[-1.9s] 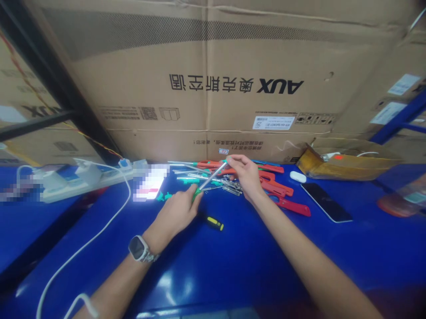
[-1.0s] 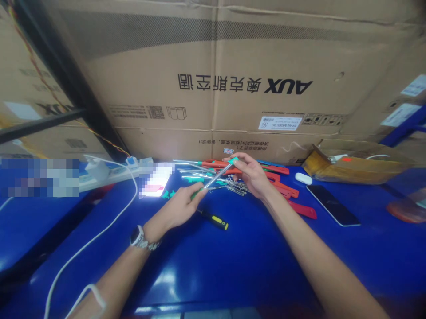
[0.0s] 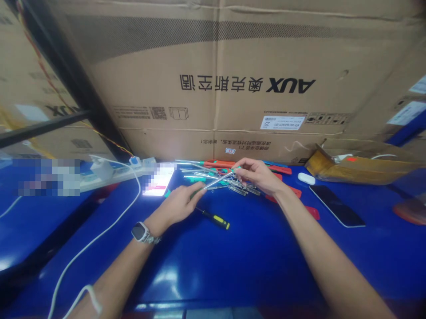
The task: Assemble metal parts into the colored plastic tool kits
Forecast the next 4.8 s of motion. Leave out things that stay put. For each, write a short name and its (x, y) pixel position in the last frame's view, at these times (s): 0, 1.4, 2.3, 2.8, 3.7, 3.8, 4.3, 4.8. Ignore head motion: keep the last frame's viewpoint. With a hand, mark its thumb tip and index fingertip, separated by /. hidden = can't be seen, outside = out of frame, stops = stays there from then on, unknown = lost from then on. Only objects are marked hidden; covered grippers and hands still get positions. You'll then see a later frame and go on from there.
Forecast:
green long-neck lighter: (202, 190) (204, 188) (201, 189) (209, 181) (208, 185) (206, 184) (210, 185) (197, 184)
small green plastic collar: (236, 169) (207, 186) (200, 187) (213, 179) (194, 172) (191, 172) (193, 175) (182, 173)
left hand: (205, 191)/(203, 197) (208, 195)/(209, 186) (203, 196)/(207, 187) (207, 188)/(209, 181) (205, 173)/(208, 176) (204, 173)/(208, 177) (194, 174)/(188, 181) (193, 173)/(189, 179)
right hand: (234, 171)/(233, 171) (206, 189)/(204, 184) (197, 191)/(203, 188) (213, 172)/(217, 175) (208, 192)/(207, 182) (210, 196)/(205, 179) (219, 198)/(216, 179) (204, 215)/(217, 211)

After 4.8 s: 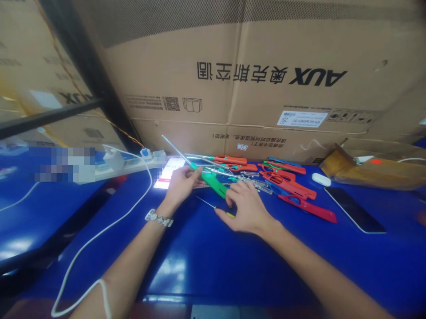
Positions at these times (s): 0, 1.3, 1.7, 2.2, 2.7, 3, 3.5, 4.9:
green long-neck lighter: (209, 179) (221, 197) (224, 201) (225, 203) (214, 196) stops
black and yellow screwdriver: (228, 214) (244, 166) (248, 156) (255, 155) (255, 171) (253, 172) (263, 169) (262, 170)
left hand: (205, 167)/(200, 173) (213, 188)/(198, 199) (233, 214)/(235, 200) (238, 208)/(239, 198) (226, 201)/(227, 193) (226, 198)/(222, 190) (225, 187)/(222, 184) (220, 189)/(221, 193)
right hand: (216, 211)/(230, 207) (247, 174)/(246, 170) (248, 164)/(245, 170) (252, 163)/(251, 172) (240, 175)/(243, 178) (240, 175)/(240, 175) (248, 169)/(246, 174) (244, 172)/(244, 176)

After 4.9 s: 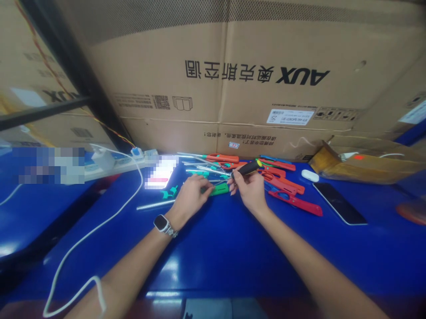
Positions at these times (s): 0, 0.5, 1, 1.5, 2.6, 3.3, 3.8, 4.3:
black and yellow screwdriver: (250, 167) (248, 157) (239, 158) (234, 158) (235, 157) (231, 159) stops
left hand: (212, 187)/(212, 191) (226, 190)/(223, 186) (226, 192)/(225, 187) (226, 193)/(225, 188) (226, 192)/(223, 185) (232, 179)/(231, 182) (232, 179)/(229, 177) (229, 178)/(234, 183)
right hand: (232, 170)/(233, 173) (233, 165)/(235, 163) (229, 166)/(233, 167) (225, 167)/(228, 167) (224, 167)/(226, 167) (224, 168)/(224, 157) (224, 168)/(228, 166) (227, 171)/(225, 166)

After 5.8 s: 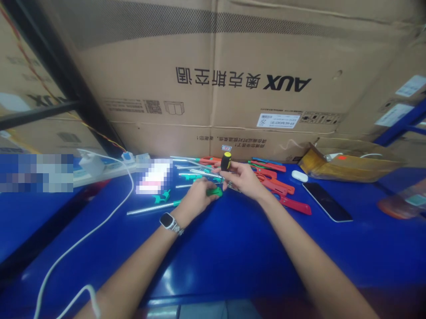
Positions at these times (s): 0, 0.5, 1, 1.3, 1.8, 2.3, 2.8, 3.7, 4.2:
right hand: (217, 174)/(216, 170) (215, 168)/(219, 161) (214, 171)/(230, 170) (215, 170)/(218, 165) (214, 171)/(231, 171) (218, 173)/(224, 170) (217, 174)/(216, 167) (216, 169)/(216, 163) (215, 171)/(226, 175)

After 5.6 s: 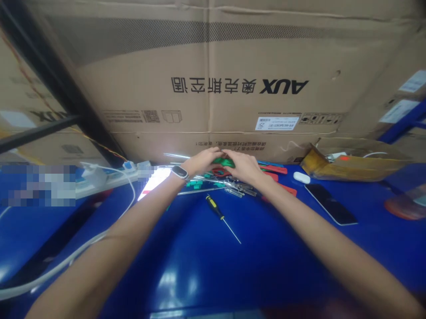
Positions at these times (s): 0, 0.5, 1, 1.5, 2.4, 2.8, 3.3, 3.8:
green long-neck lighter: (218, 161) (208, 162) stops
dark red plastic shell: (289, 213) (289, 213) (289, 213) (289, 213) (272, 192) (259, 189) (273, 191) (273, 191)
left hand: (222, 166)/(227, 159) (199, 168)/(203, 168) (205, 184)/(209, 184) (244, 195)/(246, 194) (262, 175)/(261, 176) (248, 167)/(249, 170) (251, 172)/(251, 167) (251, 173)/(249, 177)
right hand: (225, 167)/(221, 151) (225, 165)/(221, 159) (224, 186)/(224, 185) (258, 199)/(254, 197) (272, 197)/(271, 186) (263, 196)/(261, 185) (278, 180)/(273, 178) (266, 162)/(262, 163)

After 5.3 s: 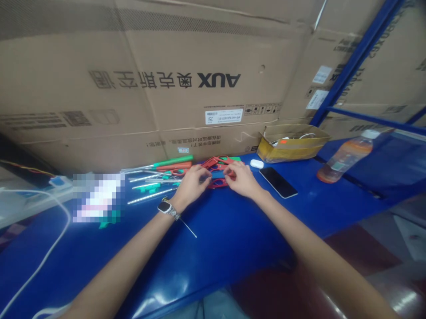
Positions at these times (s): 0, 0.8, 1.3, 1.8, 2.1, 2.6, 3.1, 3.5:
blue plastic shell: hidden (232, 190) (173, 206) (156, 218) (152, 195) (172, 205) (167, 212) (167, 212)
metal tube with lighter mechanism: hidden hidden hidden (162, 182) (160, 179) (169, 170) (150, 182) (152, 176)
left hand: (210, 177)/(211, 178) (226, 184)/(226, 181) (169, 215)/(169, 204) (153, 227)/(151, 220) (147, 202)/(146, 196) (168, 205)/(173, 199) (157, 190)/(158, 182) (142, 170)/(149, 179)
right hand: (226, 176)/(224, 175) (241, 196)/(243, 198) (186, 198)/(185, 200) (164, 195)/(166, 194) (161, 181)/(163, 182) (164, 170)/(169, 169) (153, 186)/(148, 183) (185, 191)/(182, 185)

